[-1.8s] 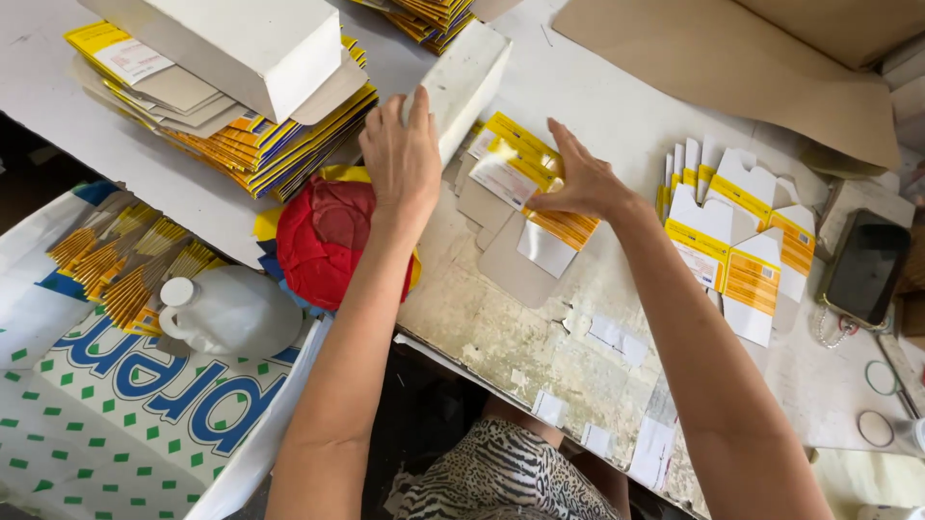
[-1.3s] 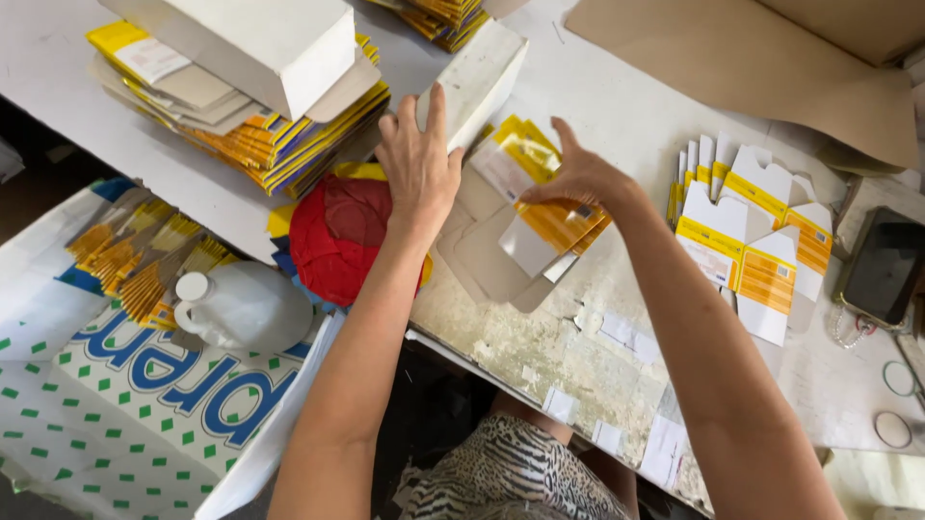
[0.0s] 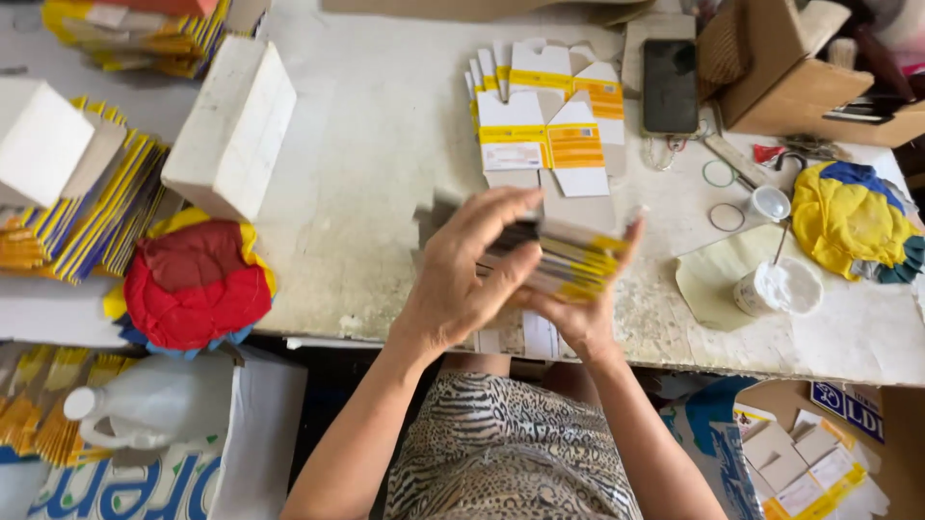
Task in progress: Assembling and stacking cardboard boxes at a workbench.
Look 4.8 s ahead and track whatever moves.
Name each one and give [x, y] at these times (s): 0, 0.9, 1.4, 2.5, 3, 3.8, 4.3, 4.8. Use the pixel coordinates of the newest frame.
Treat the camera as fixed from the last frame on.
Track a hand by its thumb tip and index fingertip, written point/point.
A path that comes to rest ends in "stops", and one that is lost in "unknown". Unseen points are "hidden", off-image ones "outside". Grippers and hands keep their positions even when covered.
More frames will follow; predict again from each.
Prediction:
white rectangular block: [233, 127] [233, 127] [233, 127] [233, 127] [233, 127] [233, 127] [217, 103] [243, 99]
stack of folded yellow cartons: [535, 257] [578, 263] [577, 264] [571, 255] [566, 255] [416, 221] [392, 196] [394, 193]
left hand: [531, 255]/[534, 201] [612, 319]/[611, 254] [610, 324]/[608, 265] [585, 307]/[595, 276] [587, 320]/[589, 277] [357, 189]/[354, 171] [251, 142]/[181, 100] [267, 133]/[191, 81]
right hand: [515, 306]/[590, 219] [538, 290]/[587, 227] [542, 289]/[629, 219] [547, 274]/[635, 211] [540, 271]/[630, 208] [480, 230]/[521, 95] [421, 162]/[465, 104] [418, 164]/[461, 110]

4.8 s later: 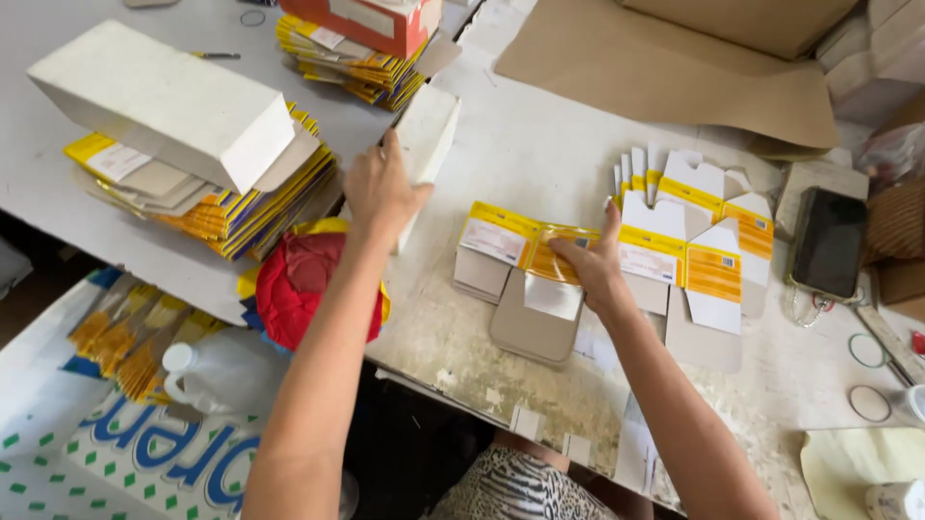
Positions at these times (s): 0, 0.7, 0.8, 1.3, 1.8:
white rectangular block: [419, 152] [468, 181] [486, 189] [488, 194] [481, 202]
left hand: [429, 186]/[386, 129] [489, 229]/[491, 179] [505, 239]/[514, 196] [512, 248]/[517, 198] [703, 357]/[744, 354]
right hand: [552, 248]/[606, 208] [537, 234]/[597, 203] [538, 234]/[598, 203] [554, 237]/[620, 202] [888, 497]/outside

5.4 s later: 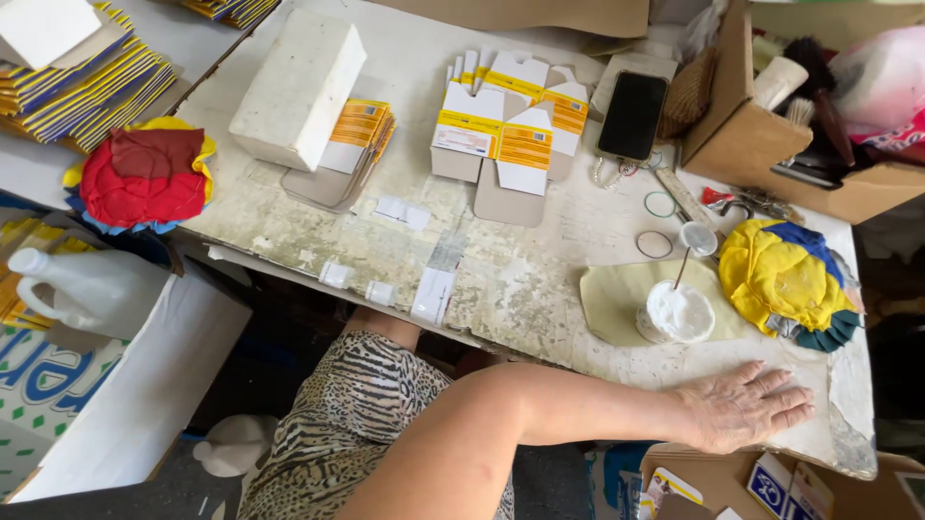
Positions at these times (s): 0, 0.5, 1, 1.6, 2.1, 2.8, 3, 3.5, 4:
bunch of flat carton blanks: hidden hidden [481, 381] [415, 183] [461, 108] [481, 146] stops
yellow and white carton: hidden hidden hidden hidden hidden [504, 174] [438, 230] [387, 262] [428, 284]
left hand: [749, 430]/[811, 406] [737, 518]/[794, 499] [432, 380]/[470, 354] [369, 219]/[380, 207] [479, 179]/[487, 174] [384, 163]/[374, 136] [384, 189]/[406, 169] [367, 214]/[397, 196] [412, 236]/[420, 252]

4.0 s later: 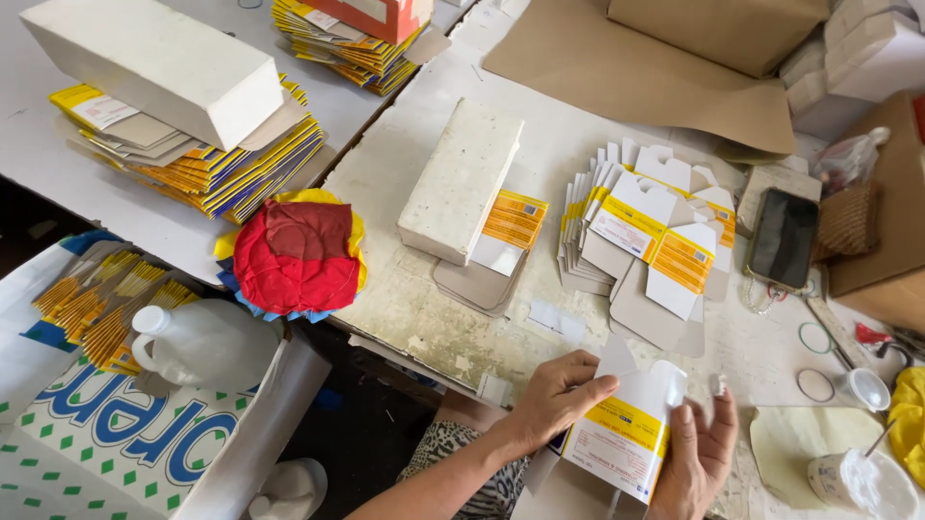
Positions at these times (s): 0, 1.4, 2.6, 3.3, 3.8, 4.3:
yellow and white carton: [619, 433] [624, 425] [625, 431] [600, 427] [606, 422] [607, 423]
left hand: [609, 381]/[602, 389] [596, 422]/[583, 364] [601, 445]/[597, 374] [591, 441]/[571, 368] [594, 443]/[567, 381] [550, 387]/[560, 379]
right hand: [686, 411]/[723, 386] [645, 413]/[689, 371] [714, 428]/[703, 401] [695, 416]/[679, 399] [610, 396]/[584, 359] [616, 401]/[664, 357]

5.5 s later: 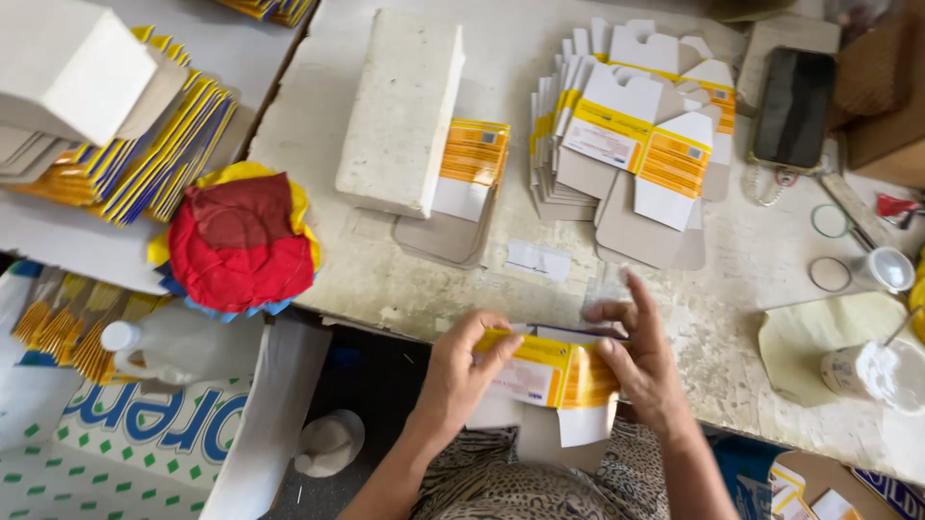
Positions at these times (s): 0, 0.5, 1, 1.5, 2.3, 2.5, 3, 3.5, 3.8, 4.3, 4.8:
white rectangular block: [400, 113] [403, 115] [378, 112] [411, 135] stops
yellow and white carton: [556, 378] [528, 219] [447, 183] [475, 180] stops
yellow and white carton: [640, 149] [640, 149] [640, 149] [640, 149] [612, 315] [607, 341] [593, 372] [582, 370] [571, 362] [576, 368] [575, 374]
left hand: [517, 340]/[509, 330] [433, 196]/[380, 124] [385, 166]/[357, 111] [445, 220]/[411, 154] [565, 290]/[539, 231] [578, 300]/[569, 320] [560, 332]/[569, 329] [553, 342]/[543, 270] [542, 329]/[555, 289] [570, 377]/[562, 313] [571, 380]/[563, 318]
right hand: [597, 334]/[627, 271] [572, 177]/[623, 102] [481, 146]/[521, 84] [549, 160]/[611, 82] [666, 380]/[768, 295] [667, 399]/[731, 317] [648, 354]/[690, 311] [642, 363]/[717, 300] [901, 413]/[888, 366] [733, 352]/[731, 329] [693, 350]/[663, 328]

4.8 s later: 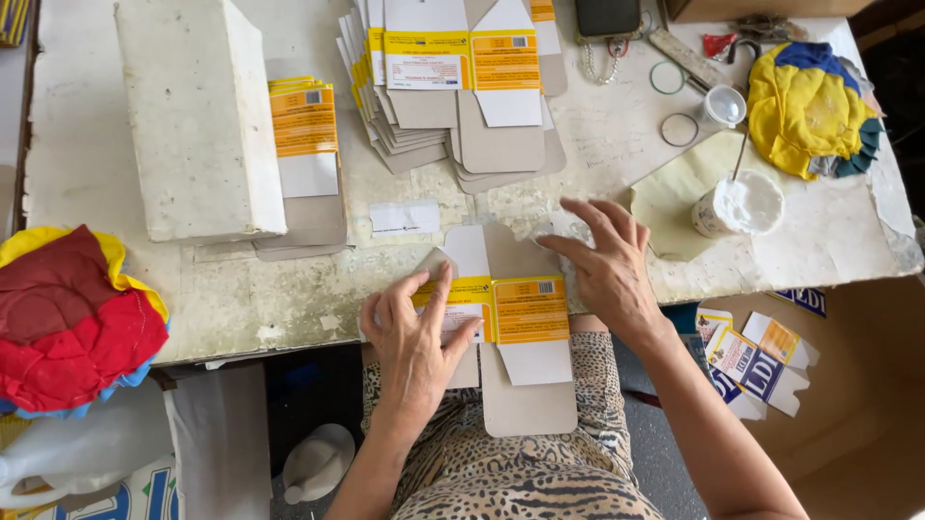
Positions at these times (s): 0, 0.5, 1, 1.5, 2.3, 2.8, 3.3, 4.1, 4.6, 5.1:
white rectangular block: [199, 116] [199, 116] [199, 116] [199, 116] [199, 116] [199, 116] [174, 116] [178, 134] [165, 139] [165, 139]
yellow and white carton: [488, 315] [495, 313] [488, 321] [513, 334] [481, 343] [486, 346] [424, 170] [285, 151] stops
yellow and white carton: [468, 66] [468, 66] [468, 66] [468, 66] [468, 66] [468, 66] [468, 66] [468, 66] [487, 66] [487, 281]
left hand: [479, 326]/[447, 269] [479, 322]/[433, 288] [426, 302]/[429, 291] [439, 323]/[445, 317] [466, 324]/[461, 294] [418, 336]/[428, 316] [268, 159]/[138, 105] [264, 166]/[168, 84] [290, 169]/[262, 140] [421, 276]/[406, 224]
right hand: [580, 253]/[548, 242] [484, 271]/[443, 258] [497, 291]/[520, 227] [584, 261]/[618, 218] [480, 283]/[453, 240] [528, 247]/[518, 205] [458, 152]/[498, 49] [377, 99]/outside [519, 108]/[574, 34] [562, 268]/[602, 192]

